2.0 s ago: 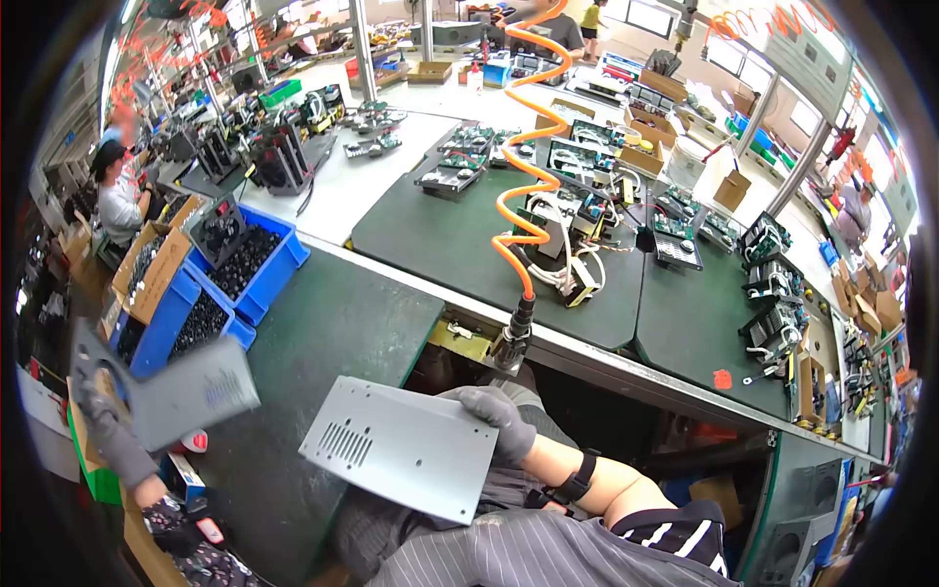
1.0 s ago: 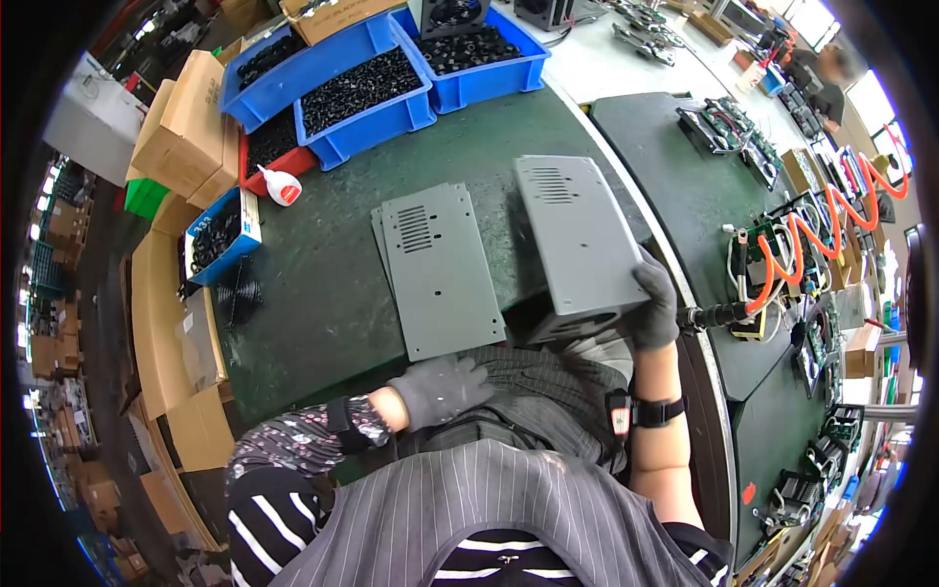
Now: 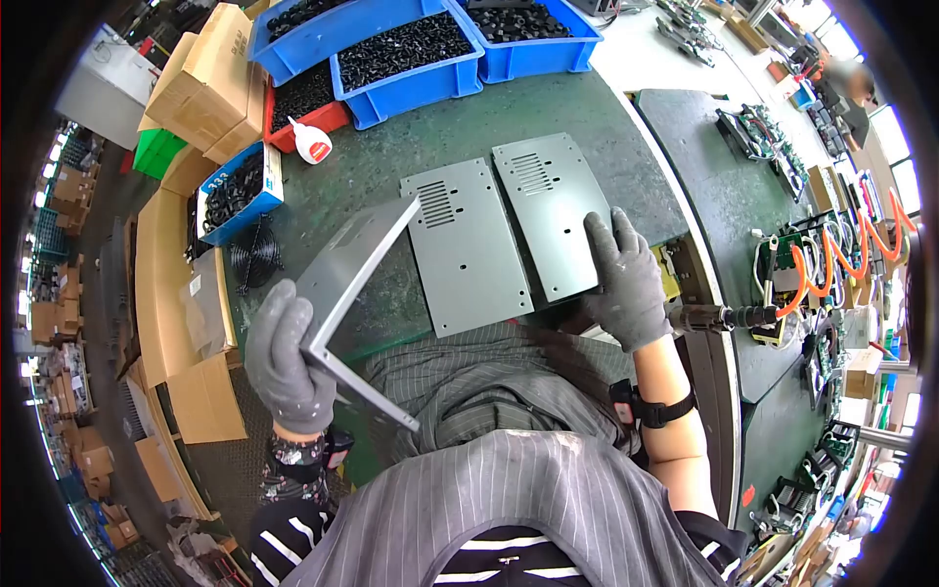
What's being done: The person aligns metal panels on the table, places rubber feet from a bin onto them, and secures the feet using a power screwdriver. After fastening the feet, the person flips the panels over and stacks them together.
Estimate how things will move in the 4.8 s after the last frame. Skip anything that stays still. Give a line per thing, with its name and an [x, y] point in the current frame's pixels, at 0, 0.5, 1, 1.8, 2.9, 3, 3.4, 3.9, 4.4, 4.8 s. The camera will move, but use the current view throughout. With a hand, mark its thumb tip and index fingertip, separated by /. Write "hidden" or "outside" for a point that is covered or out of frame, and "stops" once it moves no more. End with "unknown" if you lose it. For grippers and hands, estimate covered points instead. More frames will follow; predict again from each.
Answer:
gray vented metal panel: [349, 276] [323, 298] [376, 267] [357, 272] stops
gray vented metal panel: [558, 214] [623, 196] [592, 208] [622, 185] [605, 185] stops
left hand: [333, 332]/[309, 303] [327, 364]/[328, 333] [431, 358]/[429, 300] [424, 355]/[412, 298] [463, 329]/[428, 237] [446, 337]/[410, 245] [374, 331]/[356, 286] [366, 327]/[356, 291] stops
right hand: [599, 282]/[597, 216] [660, 252]/[677, 209] [629, 267]/[650, 231] [655, 249]/[672, 214] [483, 285]/[486, 197] [509, 237]/[517, 162] [550, 91]/[565, 75] [493, 32]/[540, 14] [498, 44]/[520, 19] [504, 30]/[512, 18]

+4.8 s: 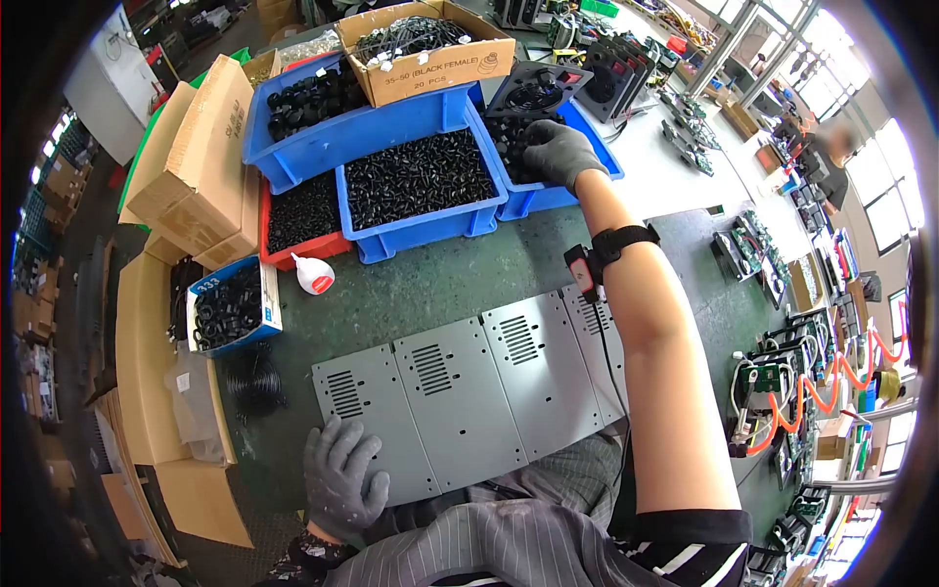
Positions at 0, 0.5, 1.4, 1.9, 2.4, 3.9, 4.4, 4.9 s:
handful of black rubber feet: [528, 151] [563, 141] [462, 411] [484, 385] [474, 388] stops
white glue bottle with red label: [312, 274] [312, 274] hidden hidden hidden [345, 257] stops
right hand: [524, 156]/[532, 136] [557, 119]/[559, 107] [460, 426]/[449, 399] [509, 428]/[521, 351] [572, 369]/[595, 318] [605, 363]/[605, 347] stops

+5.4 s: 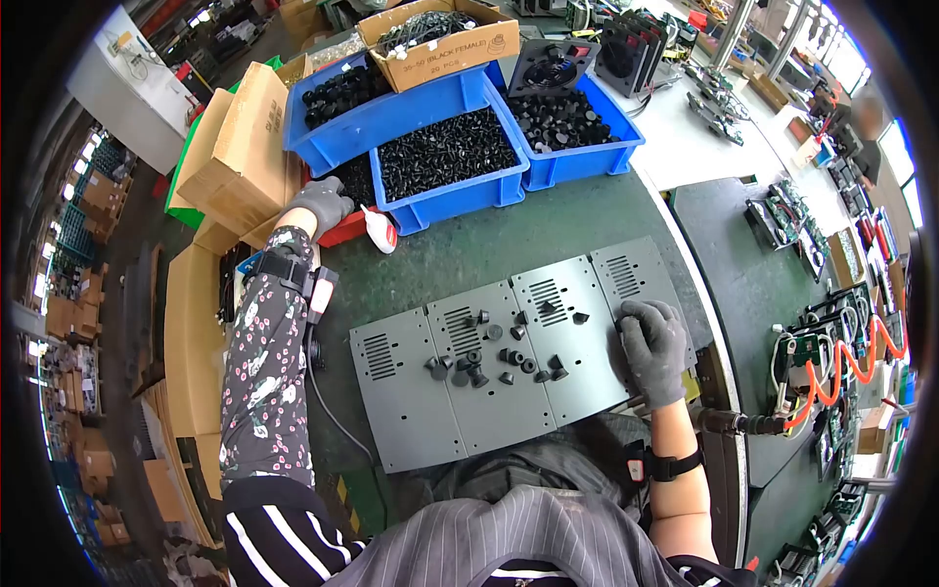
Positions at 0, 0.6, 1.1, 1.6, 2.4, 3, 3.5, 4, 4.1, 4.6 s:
handful of small black screws: hidden [319, 199] [316, 203] hidden hidden hidden hidden [494, 428] [490, 434] [484, 437]
pneumatic screwdriver with orange coiled hose: [738, 423] [738, 423] [738, 423] [736, 420] [824, 391] [789, 280] [784, 276] [730, 401] [697, 415] [658, 430]
left hand: [347, 201]/[334, 193] [322, 175]/[326, 177] [309, 184]/[317, 184] [314, 222]/[327, 213] [393, 327]/[410, 315] [436, 354]/[452, 335] [438, 364]/[456, 346] [491, 392]/[519, 406] [488, 398]/[516, 412] [485, 399]/[509, 417]
right hand: [633, 322]/[631, 313] [635, 321]/[632, 312] [658, 317]/[649, 307] [721, 442]/[723, 435] [776, 383]/[792, 365] [754, 284]/[781, 255] [752, 281]/[760, 261] [701, 459]/[704, 364] [641, 479]/[651, 382] [580, 486]/[604, 383]

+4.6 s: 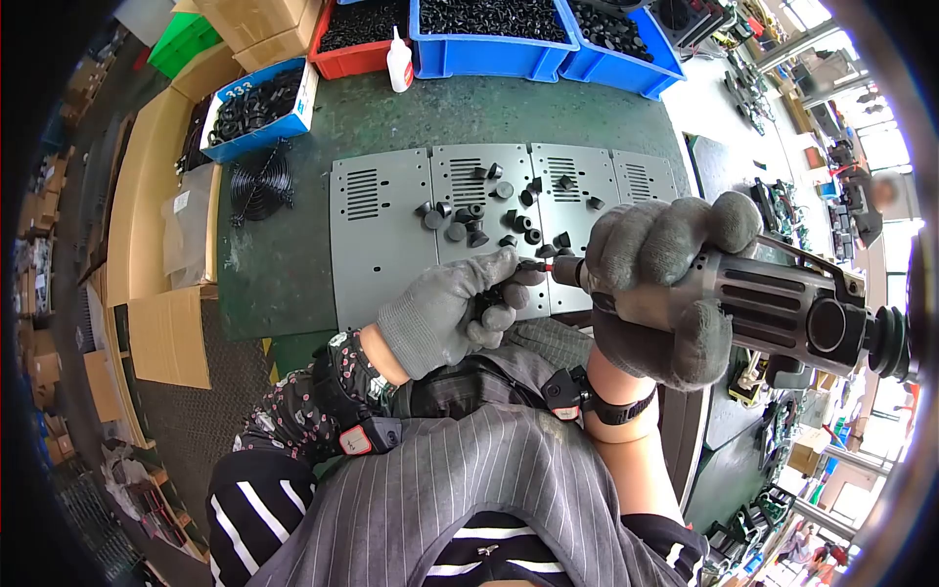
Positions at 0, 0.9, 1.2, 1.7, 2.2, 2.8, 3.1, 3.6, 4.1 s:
handful of small black screws: [489, 298] hidden hidden hidden hidden hidden [372, 231] [383, 260] hidden
pneumatic screwdriver with orange coiled hose: [734, 298] [719, 227] [684, 169] [584, 43] [438, 31] [570, 28] [612, 137] [634, 167] [642, 189]
left hand: [502, 248]/[524, 278] [417, 209]/[428, 217] [406, 189]/[399, 184] [404, 177]/[406, 161] [414, 176]/[413, 162] [380, 140]/[395, 135] [375, 194]/[406, 189] [389, 199]/[415, 244] [390, 200]/[376, 272]
right hand: [699, 322]/[726, 201] [716, 228]/[702, 171] [658, 170]/[634, 108] [489, 63]/[499, 37] [381, 79]/[408, 29] [459, 51]/[470, 5] [535, 136]/[527, 57] [587, 172]/[571, 71] [612, 194]/[597, 79]

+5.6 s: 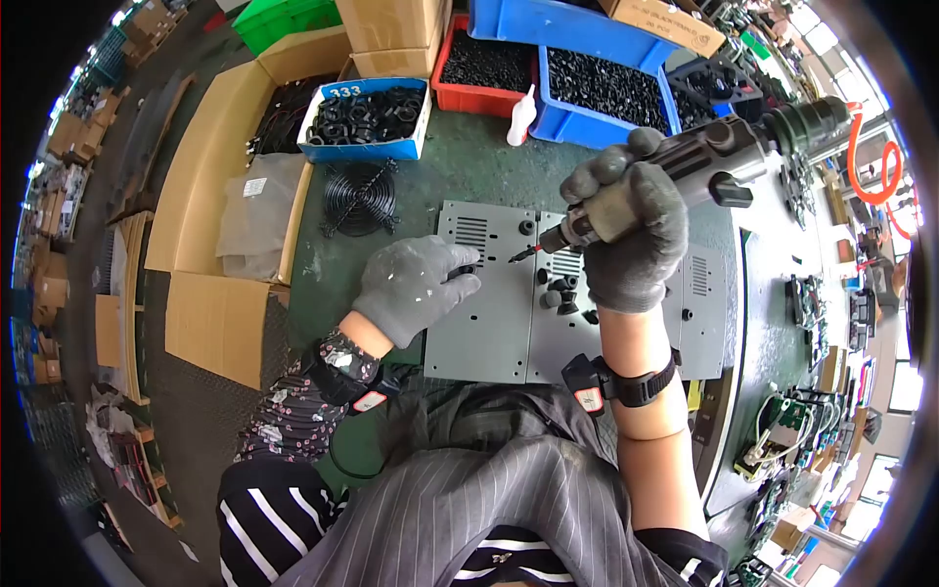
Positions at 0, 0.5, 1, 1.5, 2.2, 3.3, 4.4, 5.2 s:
handful of small black screws: hidden hidden hidden [466, 276] [560, 335] hidden hidden hidden
pneumatic screwdriver with orange coiled hose: [687, 166] [529, 79] [479, 84] [750, 283] [773, 365] [761, 372] [761, 246] [610, 127]
black rubber foot: [465, 270] [441, 223] stops
left hand: [471, 275]/[467, 254] [454, 223]/[444, 208] [453, 226]/[440, 213] [482, 240]/[506, 240] [584, 298]/[596, 317] [600, 305]/[604, 317] [551, 224]/[546, 210] [548, 232]/[537, 217]
right hand: [651, 177]/[633, 135] [456, 120]/[468, 97] [423, 148]/[439, 104] [696, 286]/[708, 218] [767, 366]/[778, 300] [749, 379]/[760, 319] [739, 239]/[729, 204] [562, 153]/[574, 130]

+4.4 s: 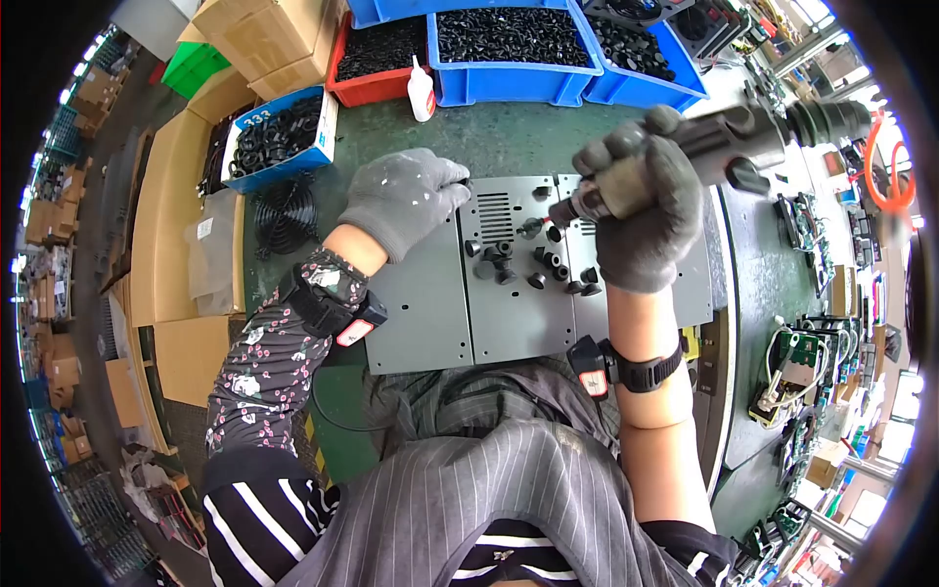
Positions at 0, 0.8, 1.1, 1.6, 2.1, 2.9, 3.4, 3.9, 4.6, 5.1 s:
handful of small black screws: hidden hidden hidden [517, 286] [547, 307] hidden hidden hidden hidden [524, 294]
pneumatic screwdriver with orange coiled hose: [701, 156] [478, 71] [682, 119] [767, 292] [776, 318] [739, 238] [730, 155] [627, 88] [777, 178] [771, 290]
left hand: [464, 192]/[461, 179] [465, 200]/[453, 188] [437, 170]/[444, 157] [532, 239]/[552, 254] [558, 266]/[581, 272] [553, 239]/[565, 238] [548, 189]/[549, 173] [548, 197]/[536, 180] [522, 138]/[530, 136] [538, 252]/[564, 255]
right hand: [663, 151]/[648, 114] [431, 117]/[443, 87] [584, 123]/[597, 75] [753, 291]/[756, 220] [774, 322]/[776, 247] [757, 234]/[737, 199] [705, 142]/[693, 121] [571, 103]/[583, 85] [718, 159]/[721, 120] [777, 295]/[778, 227]

